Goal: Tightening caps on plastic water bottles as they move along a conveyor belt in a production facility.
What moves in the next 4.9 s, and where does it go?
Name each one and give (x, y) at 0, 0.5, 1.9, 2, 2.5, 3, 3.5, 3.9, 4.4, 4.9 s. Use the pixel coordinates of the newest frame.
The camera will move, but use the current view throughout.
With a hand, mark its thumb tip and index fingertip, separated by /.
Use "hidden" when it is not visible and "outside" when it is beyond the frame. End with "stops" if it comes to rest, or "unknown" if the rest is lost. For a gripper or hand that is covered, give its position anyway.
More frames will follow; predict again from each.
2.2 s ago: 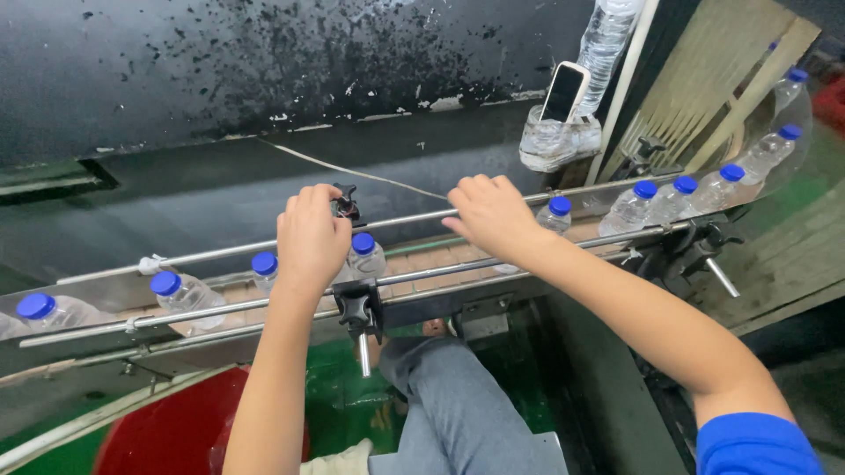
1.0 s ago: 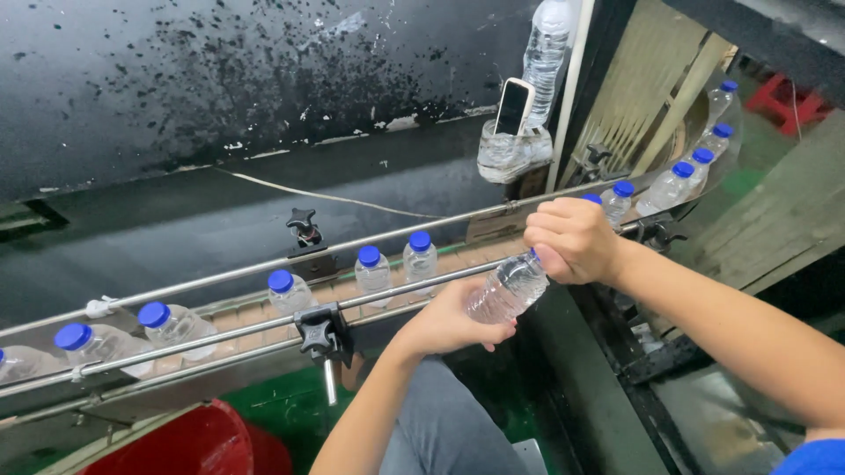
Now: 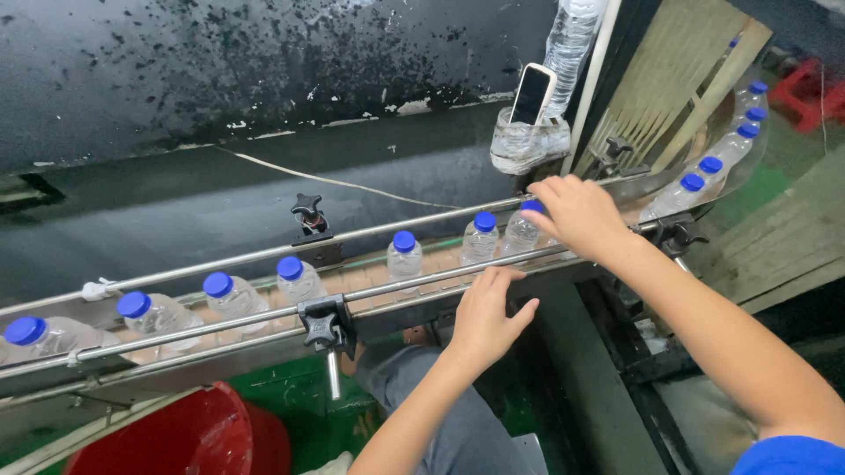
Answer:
clear water bottle with blue cap: (238, 305) (238, 305) (448, 243) (459, 249) (476, 251) (477, 243) hidden hidden hidden hidden
clear water bottle with blue cap: (63, 340) (63, 340) (63, 340) (63, 340) (63, 340) (63, 340) (466, 257) (455, 242) (434, 282) (426, 259)
left hand: (537, 304)/(522, 277) (471, 235)/(524, 234) (475, 250)/(441, 216) (485, 261)/(456, 218) (494, 261)/(476, 215) (440, 274)/(416, 228) (477, 265)/(450, 204) (518, 248)/(504, 206) (508, 239)/(489, 212) (565, 258)/(546, 204)
right hand: (525, 214)/(533, 189) (557, 227)/(561, 181) (506, 196)/(492, 182) (468, 235)/(468, 213) (473, 220)/(481, 211) (469, 205)/(483, 208) (482, 215)/(487, 204) (511, 204)/(501, 189) (537, 214)/(536, 197) (589, 190)/(593, 152)

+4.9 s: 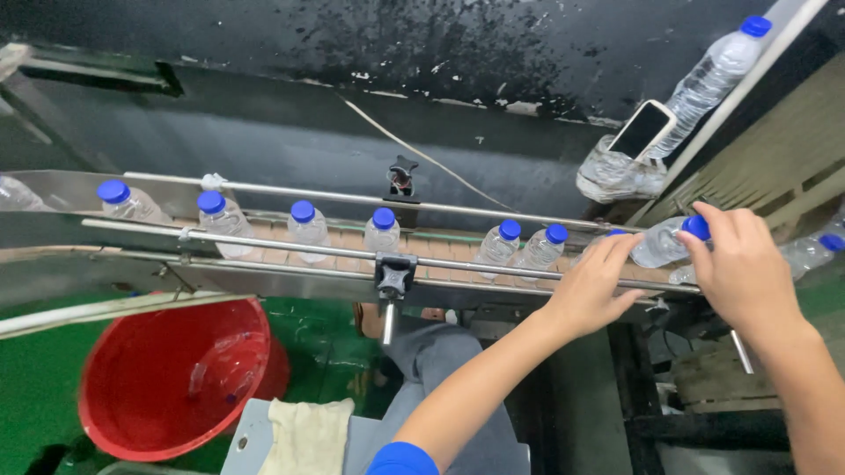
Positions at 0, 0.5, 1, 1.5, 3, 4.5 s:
clear water bottle with blue cap: (667, 241) (590, 370) (571, 348) (590, 258) hidden hidden
clear water bottle with blue cap: (383, 236) (383, 236) (383, 236) (383, 236) (584, 255) (530, 344)
left hand: (641, 293)/(642, 238) (575, 404)/(576, 369) (578, 383)/(563, 331) (517, 321)/(535, 334) (504, 311)/(526, 321) (517, 325)/(519, 339)
right hand: (684, 238)/(702, 205) (596, 354)/(615, 353) (601, 330)/(610, 349) (582, 226)/(611, 234) (643, 257)/(633, 253) (559, 333)/(552, 329)

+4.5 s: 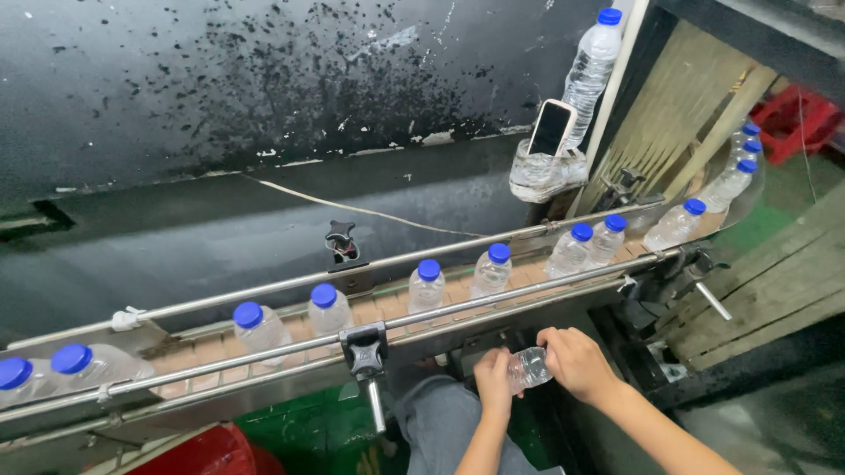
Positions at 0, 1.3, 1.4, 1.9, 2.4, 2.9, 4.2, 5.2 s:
clear water bottle with blue cap: (264, 335) (409, 296) (422, 277) (516, 372) (517, 376) (565, 312) (565, 258) hidden
left hand: (508, 351)/(515, 365) (461, 349)/(488, 348) (463, 349)/(490, 349) (499, 337)/(526, 355) (508, 358)/(518, 362) (476, 341)/(502, 344) (475, 346)/(498, 347) (481, 346)/(505, 348)
right hand: (551, 346)/(543, 344) (409, 291)/(401, 268) (439, 275)/(438, 246) (550, 362)/(555, 337) (555, 353)/(543, 338) (626, 292)/(606, 286) (564, 240)/(572, 231) (555, 261)/(559, 289)

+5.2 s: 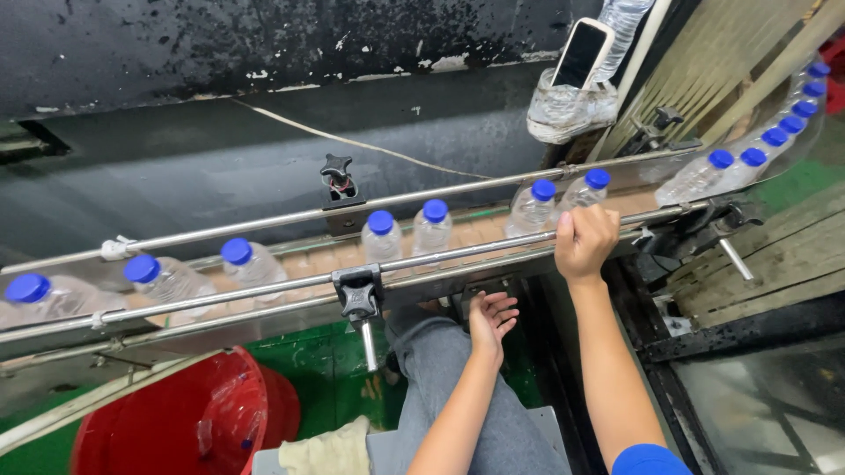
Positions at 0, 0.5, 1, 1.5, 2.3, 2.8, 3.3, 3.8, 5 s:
left hand: (482, 292)/(506, 295) (484, 292)/(508, 295) (485, 294)/(510, 295) (489, 294)/(514, 296) (501, 298)/(521, 301) stops

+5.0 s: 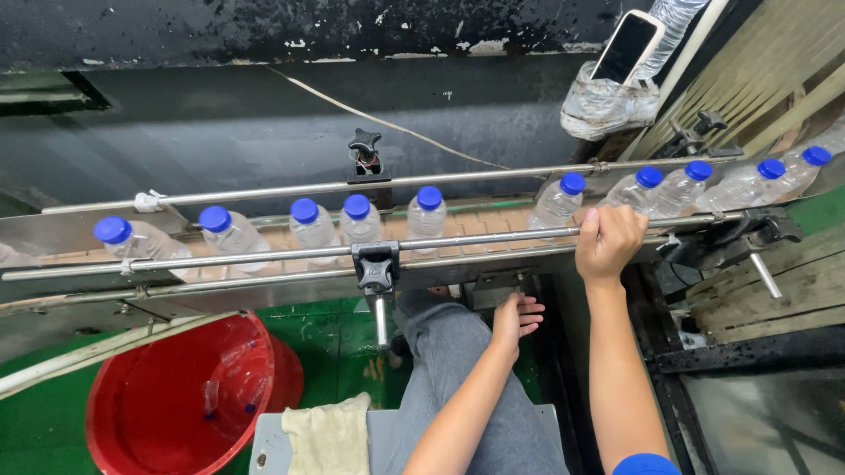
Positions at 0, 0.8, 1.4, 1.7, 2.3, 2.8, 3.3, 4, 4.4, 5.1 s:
clear water bottle with blue cap: hidden hidden hidden (112, 242) (112, 242) (112, 242) (112, 242) (112, 242) (466, 215) (486, 143)
left hand: (521, 293)/(536, 300) (521, 293)/(537, 300) (524, 293)/(538, 300) (523, 293)/(538, 300) (522, 293)/(538, 300) (524, 294)/(539, 300) (523, 293)/(538, 299) (523, 294)/(539, 299) (532, 297)/(543, 299) (490, 187)/(476, 139)
right hand: (595, 207)/(589, 234) (594, 205)/(586, 230) (594, 206)/(587, 232) (595, 206)/(586, 232) (594, 205)/(586, 232) (593, 205)/(586, 233) (595, 205)/(586, 232) (596, 204)/(586, 228) (474, 195)/(485, 176) (519, 125)/(519, 102)

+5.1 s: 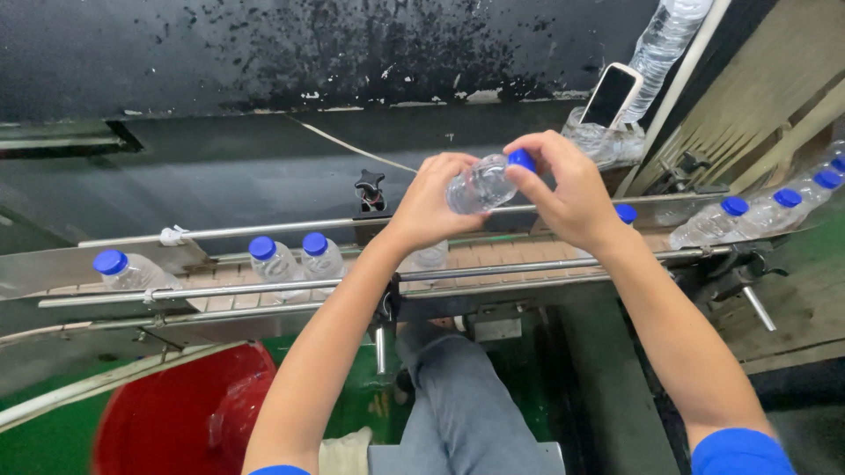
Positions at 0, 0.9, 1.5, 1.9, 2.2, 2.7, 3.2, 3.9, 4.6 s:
clear water bottle with blue cap: (485, 183) (490, 204) hidden hidden hidden hidden hidden hidden hidden
left hand: (486, 223)/(473, 181) (497, 217)/(464, 180) (460, 208)/(443, 214) (458, 213)/(440, 219) (456, 220)/(439, 218) (469, 219)/(442, 221) (464, 217)/(442, 221) stops
right hand: (508, 170)/(508, 150) (526, 167)/(545, 196) (523, 251)/(540, 257) (532, 249)/(542, 275) stops

